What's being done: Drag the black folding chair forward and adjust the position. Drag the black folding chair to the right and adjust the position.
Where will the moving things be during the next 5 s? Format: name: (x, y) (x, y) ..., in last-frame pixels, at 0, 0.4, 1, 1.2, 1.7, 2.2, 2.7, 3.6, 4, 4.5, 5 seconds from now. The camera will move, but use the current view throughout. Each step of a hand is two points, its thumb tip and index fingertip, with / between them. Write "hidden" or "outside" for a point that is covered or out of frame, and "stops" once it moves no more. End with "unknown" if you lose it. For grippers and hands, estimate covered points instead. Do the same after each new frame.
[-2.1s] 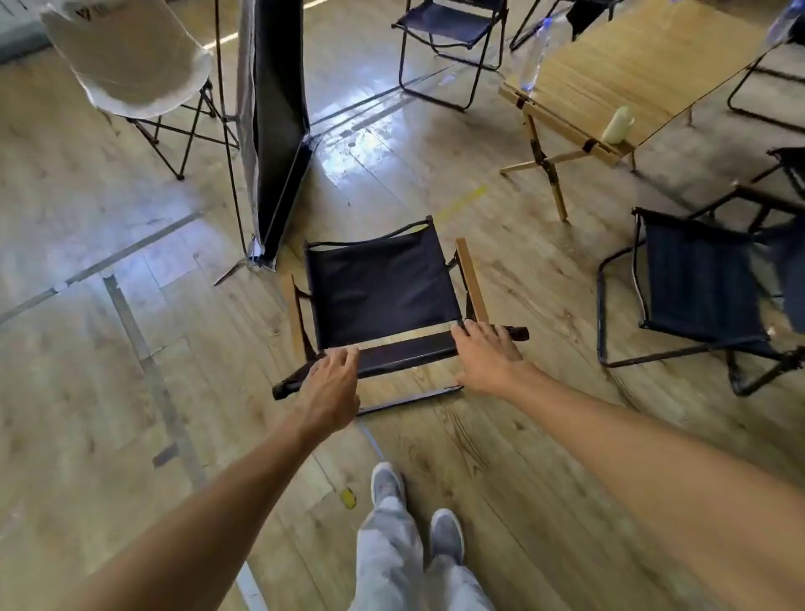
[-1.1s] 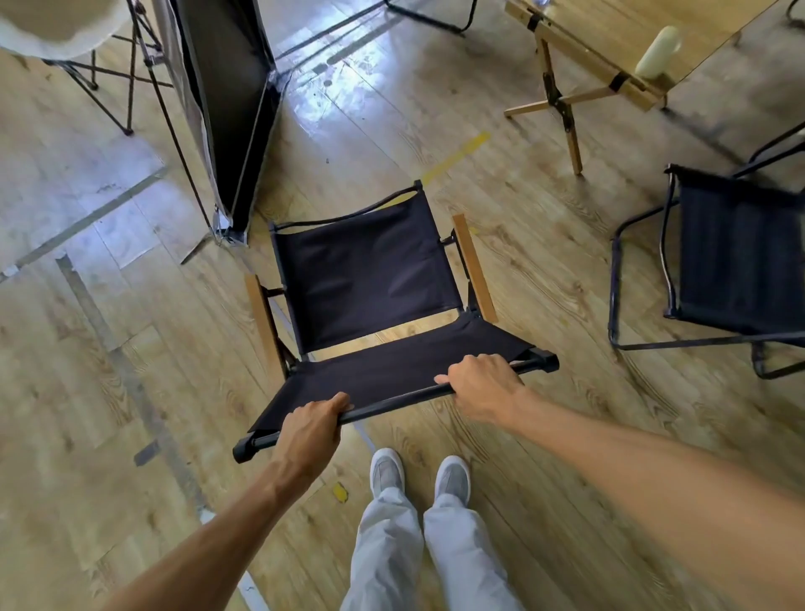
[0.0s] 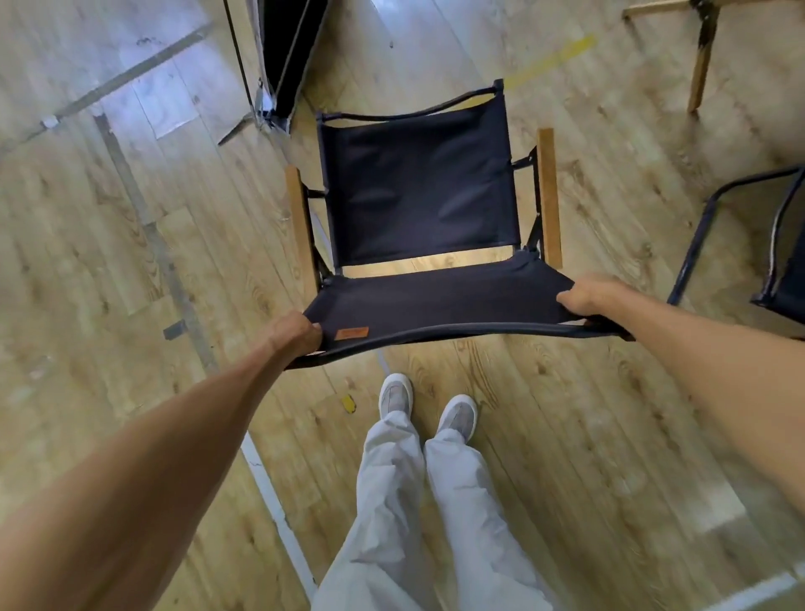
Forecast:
black folding chair with wooden armrests: (428, 239) (436, 216) (528, 137) (550, 116) (603, 47) (609, 35) (612, 25) (622, 22) stops
left hand: (317, 326)/(297, 328) (302, 272)/(288, 275) (400, 20)/(387, 26) outside outside outside outside outside outside outside outside
right hand: (562, 299)/(583, 304) (576, 290)/(587, 303) (604, 229)/(623, 249) (627, 192)/(624, 217) (687, 72)/(677, 95) outside/(679, 26) outside outside outside outside outside

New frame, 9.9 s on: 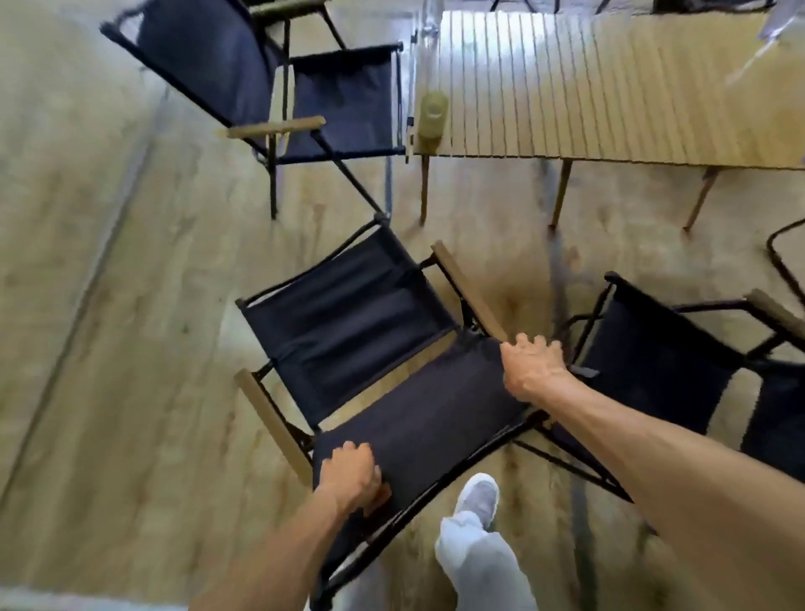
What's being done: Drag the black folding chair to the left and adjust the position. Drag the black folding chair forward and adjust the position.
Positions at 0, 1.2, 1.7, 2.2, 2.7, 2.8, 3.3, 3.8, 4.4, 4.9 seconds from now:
black folding chair with wooden armrests: (384, 372) (481, 324) (495, 287) (500, 277) (498, 268) stops
black folding chair with wooden armrests: (704, 391) (704, 391) (704, 391) (704, 391) (704, 391) (704, 391) (704, 391) (720, 437) (708, 432) (786, 402)
left hand: (376, 463)/(363, 459) (410, 370)/(403, 368) (441, 320)/(427, 320) (521, 311)/(509, 306) outside/(792, 444) outside outside outside outside outside
right hand: (512, 370)/(510, 353) (651, 395)/(653, 397) (670, 332)/(672, 333) (730, 319)/(734, 330) outside outside outside outside outside outside

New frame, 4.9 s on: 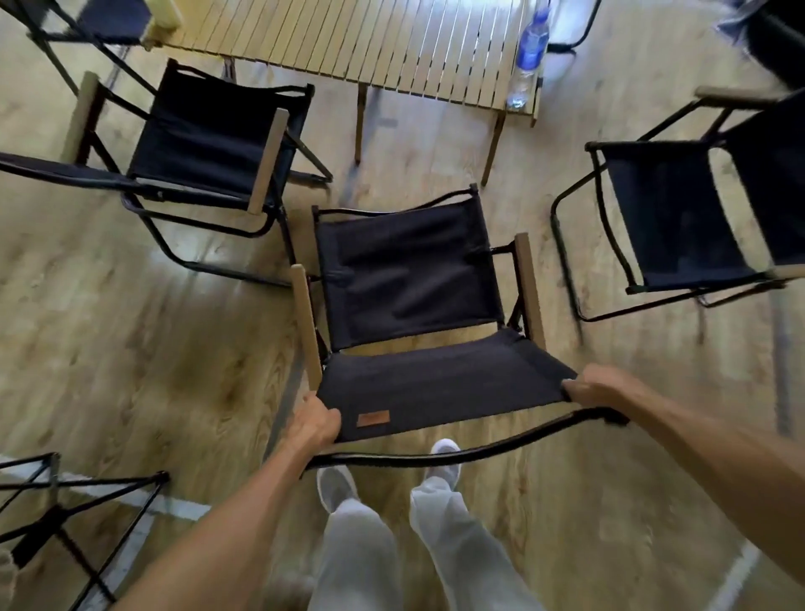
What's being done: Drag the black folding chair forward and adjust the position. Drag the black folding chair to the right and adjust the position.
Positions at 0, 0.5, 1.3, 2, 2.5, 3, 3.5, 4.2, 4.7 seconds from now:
black folding chair with wooden armrests: (421, 321) (430, 315) (404, 222) (397, 220) (403, 205) stops
left hand: (332, 413)/(310, 405) (309, 352)/(290, 362) (274, 204)/(259, 211) (265, 199)/(252, 204) (448, 169)/(434, 164) outside/(793, 195) outside outside outside
right hand: (569, 383)/(592, 398) (536, 395)/(542, 413) (483, 258)/(480, 271) (479, 253)/(480, 266) (533, 182)/(543, 190) outside outside outside outside

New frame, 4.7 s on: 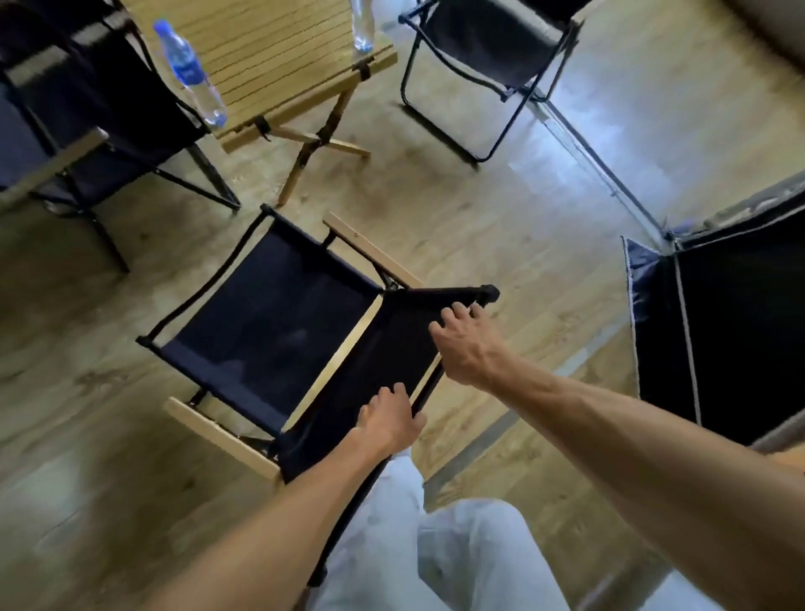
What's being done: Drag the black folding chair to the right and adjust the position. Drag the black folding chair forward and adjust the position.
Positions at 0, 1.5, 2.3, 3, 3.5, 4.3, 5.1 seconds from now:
black folding chair with wooden armrests: (321, 359) (312, 346) (394, 265) (401, 240) (385, 221) (368, 197) (361, 195)
left hand: (420, 414)/(396, 399) (327, 532)/(320, 516) (386, 379)/(383, 371) (465, 291)/(445, 290) (427, 259)/(423, 260) (419, 222)/(404, 223) outside/(589, 6)
right hand: (450, 354)/(439, 330) (470, 324)/(453, 313) (574, 269)/(561, 258) (530, 241)/(531, 243) (511, 195)/(508, 206) (478, 178)/(485, 173) (647, 1)/(644, 2)

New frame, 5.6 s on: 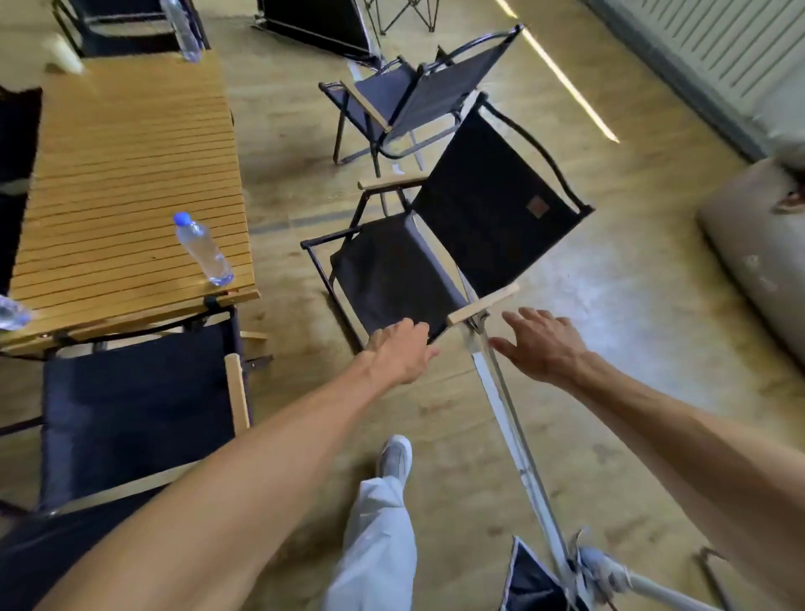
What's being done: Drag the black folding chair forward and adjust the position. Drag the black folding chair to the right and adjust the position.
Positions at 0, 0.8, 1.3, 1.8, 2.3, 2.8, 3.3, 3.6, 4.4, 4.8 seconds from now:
black folding chair with wooden armrests: (434, 258) (434, 258) (434, 258) (438, 254) (438, 249) (404, 213) (397, 188) (387, 174) (404, 122) (437, 64)
left hand: (439, 344)/(421, 336) (507, 233)/(492, 240) (544, 179)/(527, 193) (570, 178)/(551, 193) (554, 197)/(540, 202) (496, 188)/(481, 190) (471, 180)/(456, 180) (451, 178)/(439, 176) (451, 138)/(427, 154) (452, 40)/(431, 36)
right hand: (490, 336)/(503, 315) (517, 200)/(516, 188) (536, 157)/(519, 153) (542, 144)/(517, 148) (497, 131)/(488, 140) (460, 118)/(457, 124) (442, 109)/(439, 115) (422, 103)/(420, 109) (412, 92)/(406, 94) (446, 25)/(440, 27)

